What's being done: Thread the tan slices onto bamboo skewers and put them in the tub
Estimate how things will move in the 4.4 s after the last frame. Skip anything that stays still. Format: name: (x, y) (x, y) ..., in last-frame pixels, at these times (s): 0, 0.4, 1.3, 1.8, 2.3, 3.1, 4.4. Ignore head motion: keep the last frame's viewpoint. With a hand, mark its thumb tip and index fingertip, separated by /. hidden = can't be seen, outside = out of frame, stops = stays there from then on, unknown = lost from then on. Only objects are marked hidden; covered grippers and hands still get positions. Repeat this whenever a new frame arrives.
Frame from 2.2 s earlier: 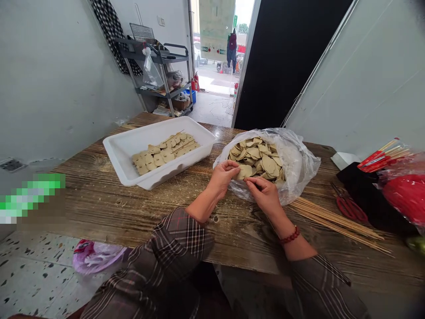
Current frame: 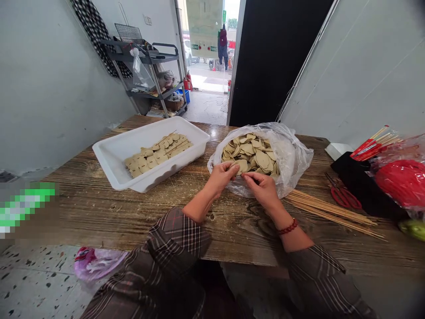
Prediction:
bamboo skewer: (250, 182) (263, 177) (257, 175) (243, 182) (239, 185) stops
tan oval slice: (241, 166) (251, 157) (247, 158) (233, 172) stops
tan oval slice: hidden (229, 156) (228, 158) (222, 157) (216, 155) (222, 157) (221, 160)
left hand: (241, 165)/(239, 171) (230, 163)/(231, 160) (225, 152)/(223, 154) (218, 155)/(213, 154) (214, 154)/(208, 153) (221, 157)/(216, 157) (220, 158)/(214, 159)
right hand: (245, 177)/(240, 176) (258, 166)/(253, 166) (253, 168)/(247, 169) (241, 182)/(235, 183) (240, 185)/(235, 185) stops

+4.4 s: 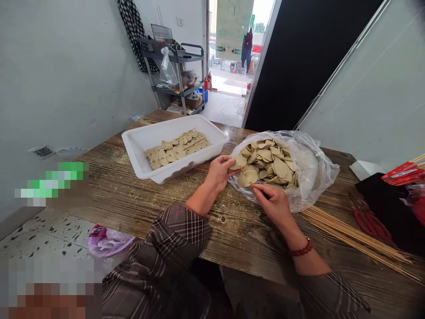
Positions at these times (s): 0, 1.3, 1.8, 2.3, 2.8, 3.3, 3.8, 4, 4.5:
bamboo skewer: (254, 188) (255, 187) (255, 187) (257, 186) (255, 187) (253, 186) (254, 187) (256, 186) (282, 174)
tan oval slice: (248, 177) (248, 176) (248, 177) (250, 175) (247, 177) (245, 174) (248, 178) (250, 179) (279, 166)
tan oval slice: (238, 162) (242, 163) (243, 162) (244, 164) (244, 164) (242, 161) (246, 166) (248, 167) (277, 154)
left hand: (238, 160)/(231, 160) (241, 162)/(234, 161) (240, 161)/(234, 161) (244, 161)/(240, 161) (248, 163)/(249, 164) (243, 159)/(245, 159) (250, 165)/(250, 166) (253, 167)/(253, 168) (247, 168)/(249, 167)
right hand: (254, 190)/(249, 189) (256, 189)/(250, 188) (255, 189)/(249, 187) (257, 186)/(252, 185) (254, 187)/(249, 188) (255, 189)/(249, 188) (256, 187)/(251, 189) (255, 187)/(252, 191) (283, 172)/(277, 174)

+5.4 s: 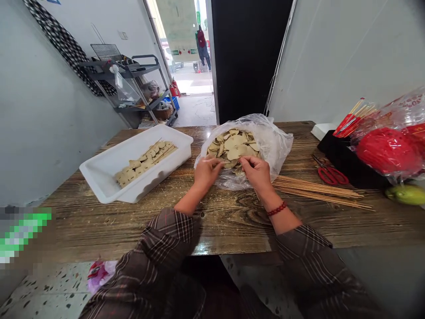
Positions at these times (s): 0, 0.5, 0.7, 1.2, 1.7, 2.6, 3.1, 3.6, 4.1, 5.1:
bamboo skewer: (241, 159) (240, 162) (238, 164) (239, 163) (239, 164) (231, 180) stops
tan oval slice: (236, 154) (235, 156) (233, 159) (233, 158) (233, 158) (224, 176) stops
tan oval slice: (233, 144) (231, 146) (229, 149) (228, 150) (227, 150) (216, 168) stops
tan oval slice: hidden hidden hidden (217, 164) (216, 162) (201, 157) (199, 156) (200, 156) (203, 158) (204, 159)
left hand: (223, 164)/(224, 165) (220, 169)/(222, 170) (221, 175)/(226, 176) (212, 163)/(215, 167) (212, 168)/(214, 167) (199, 158)/(198, 156) (198, 157)/(195, 157) (201, 157)/(198, 157) (202, 158)/(199, 159) (203, 159)/(201, 159)
right hand: (241, 158)/(238, 162) (239, 161)/(237, 164) (237, 163)/(236, 165) (239, 163)/(239, 165) (238, 164)/(238, 166) (231, 181)/(231, 185) stops

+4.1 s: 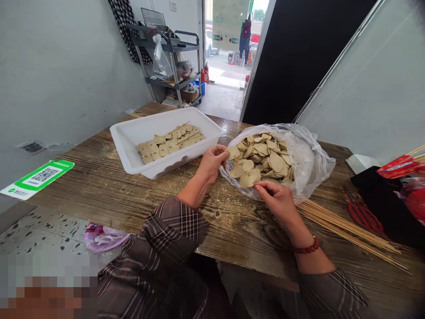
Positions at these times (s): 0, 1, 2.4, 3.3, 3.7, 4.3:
left hand: (232, 153)/(227, 153) (234, 155)/(230, 154) (241, 157)/(238, 161) (242, 157)/(245, 157) (235, 151)/(239, 151) (241, 155)/(245, 156)

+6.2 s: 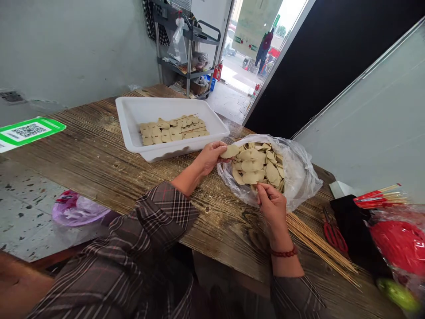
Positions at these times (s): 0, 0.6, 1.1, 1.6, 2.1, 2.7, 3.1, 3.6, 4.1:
bamboo skewer: (256, 184) (246, 189) stops
tan oval slice: (253, 177) (242, 183) stops
tan oval slice: (251, 166) (238, 172) stops
tan oval slice: (250, 156) (233, 163) stops
tan oval slice: (230, 152) (226, 144) (227, 146) (227, 145) (229, 150) (229, 148) (230, 151) stops
left hand: (229, 149)/(227, 150) (225, 146)/(222, 142) (227, 147)/(224, 144) (227, 147)/(225, 146) (233, 151)/(230, 150) (227, 148)/(225, 146) (230, 150)/(227, 150) stops
right hand: (258, 186)/(253, 186) (248, 192)/(242, 193) stops

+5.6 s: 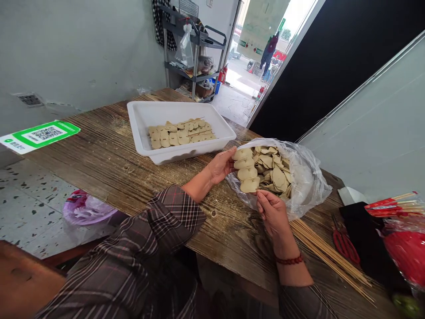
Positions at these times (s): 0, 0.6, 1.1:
left hand: (239, 147)/(241, 155) (244, 152)/(246, 153) (246, 155)/(248, 156)

